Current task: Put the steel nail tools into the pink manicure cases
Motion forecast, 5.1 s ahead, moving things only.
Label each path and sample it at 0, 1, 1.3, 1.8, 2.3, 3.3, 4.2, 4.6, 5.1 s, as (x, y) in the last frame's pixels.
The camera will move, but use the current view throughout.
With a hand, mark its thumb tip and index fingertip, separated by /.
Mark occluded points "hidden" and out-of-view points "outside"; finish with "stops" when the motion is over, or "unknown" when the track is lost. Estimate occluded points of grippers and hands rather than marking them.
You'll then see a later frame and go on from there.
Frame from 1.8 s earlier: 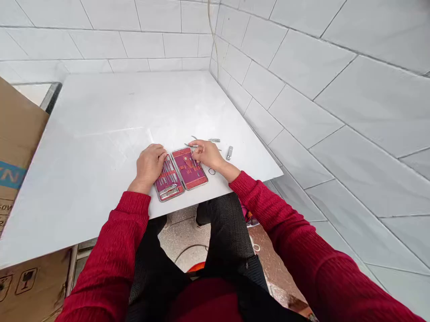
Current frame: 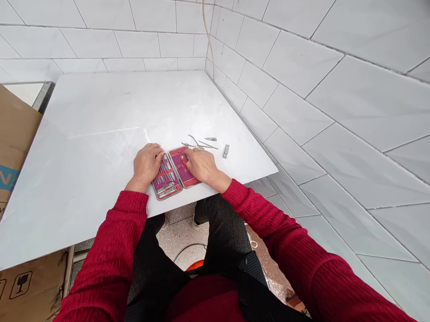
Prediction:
thin steel tweezers: (208, 145) (208, 145) (208, 145) (204, 140) (195, 150) (193, 153) (195, 157) hidden hidden
right hand: (186, 159)/(186, 155) (214, 156)/(208, 153) (216, 149)/(211, 147) (207, 145)/(204, 148) (185, 152)/(191, 151) (191, 152)/(185, 145) (190, 152)/(185, 151) (210, 148)/(206, 146) (209, 151)/(204, 151)

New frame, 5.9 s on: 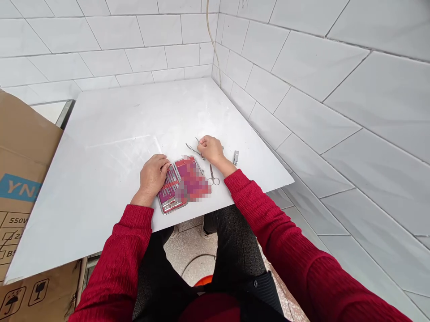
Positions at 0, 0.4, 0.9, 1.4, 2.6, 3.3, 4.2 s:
steel cuticle nipper: (197, 150) (197, 150) (203, 146) (202, 152) (195, 158) (194, 163) hidden
left hand: (167, 163)/(171, 166) (173, 162)/(176, 164) (191, 168)/(189, 166) (189, 166)/(190, 171) (190, 165)/(190, 168) (180, 165)/(183, 166) (167, 160)/(172, 163)
right hand: (200, 147)/(197, 146) (193, 149)/(189, 137) (193, 148)/(189, 138) (198, 147)/(193, 138) (189, 157)/(184, 152) (190, 156)/(189, 161) (218, 163)/(218, 167)

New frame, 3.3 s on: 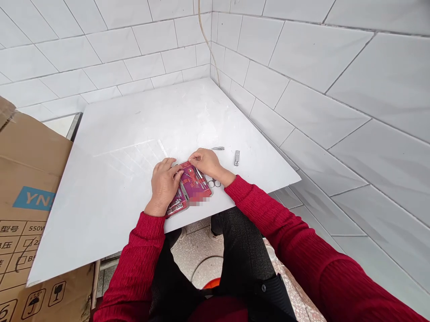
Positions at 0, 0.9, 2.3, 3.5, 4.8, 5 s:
steel cuticle nipper: (191, 168) hidden hidden hidden (190, 178) (190, 178)
slanted steel nail clipper: (218, 148) (218, 148) (216, 150) (178, 166) (185, 164) (184, 163)
left hand: (180, 170)/(183, 170) (167, 165)/(172, 168) (171, 167)/(175, 173) (177, 166)/(181, 170) (181, 172)/(184, 173) (181, 172)/(184, 173)
right hand: (190, 160)/(189, 164) (219, 164)/(219, 168) (223, 149)/(220, 150) (188, 166)/(186, 168) (193, 162)/(190, 163) (191, 162)/(189, 162)

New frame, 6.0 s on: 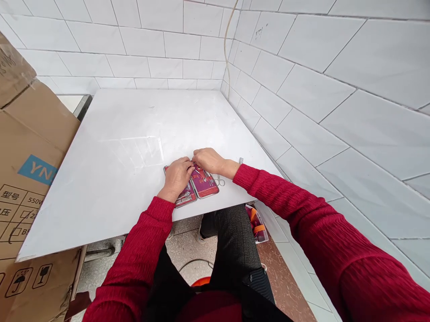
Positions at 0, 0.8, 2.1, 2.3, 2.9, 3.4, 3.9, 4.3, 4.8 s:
small steel scissors: (219, 180) (219, 180) (221, 170) (221, 169) (214, 192) (209, 187) (206, 185) (209, 182) (209, 182)
right hand: (197, 162)/(198, 166) (224, 170)/(225, 171) (226, 174)/(224, 171) (223, 174)/(223, 172) (217, 196)/(215, 195) (215, 191)/(212, 190) (213, 187)/(209, 189) (238, 168)/(239, 167) (241, 164)/(241, 165)

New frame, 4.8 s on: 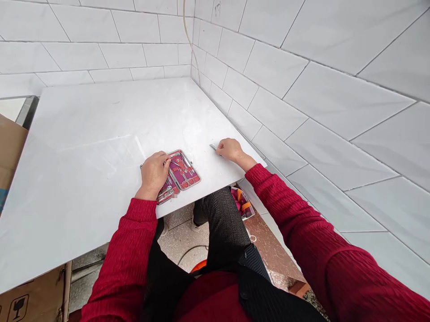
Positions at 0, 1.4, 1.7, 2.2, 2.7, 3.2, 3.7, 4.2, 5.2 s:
large steel nail clipper: (214, 148) (198, 170) (194, 179) (185, 186) (183, 185) (184, 186) (183, 181) (179, 177) (170, 172)
left hand: (170, 159)/(173, 161) (194, 165)/(194, 165) (192, 176)/(190, 174) (186, 180)/(184, 179) (183, 181)/(181, 178) (184, 176)/(183, 176) (182, 173)/(184, 173) (151, 167)/(156, 170) (150, 171)/(157, 173)
right hand: (219, 151)/(218, 152) (197, 170)/(197, 168) (188, 186)/(194, 183) (189, 188)/(187, 184) (185, 187)/(184, 182) (186, 179)/(187, 183) (186, 184)/(186, 182) (183, 178)/(185, 181) (175, 170)/(177, 172)

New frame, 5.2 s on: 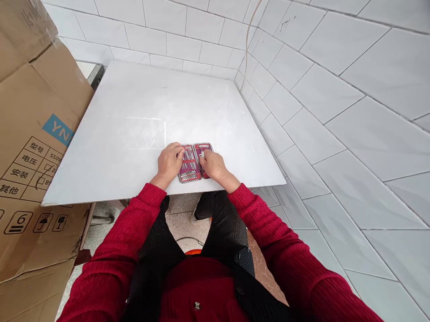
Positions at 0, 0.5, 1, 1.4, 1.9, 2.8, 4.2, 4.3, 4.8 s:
left hand: (183, 150)/(187, 154) (184, 151)/(188, 154) (184, 151)/(187, 154) (184, 151)/(187, 155) (184, 151)/(187, 154) (196, 159)/(199, 160) (176, 167)/(176, 163) (177, 176)/(177, 171) (186, 182)/(183, 176)
right hand: (203, 157)/(203, 159) (201, 168)/(202, 155) (200, 167)/(199, 160) (206, 170)/(201, 162) (210, 167)/(199, 161) (208, 167)/(198, 158) (226, 178)/(217, 172) stops

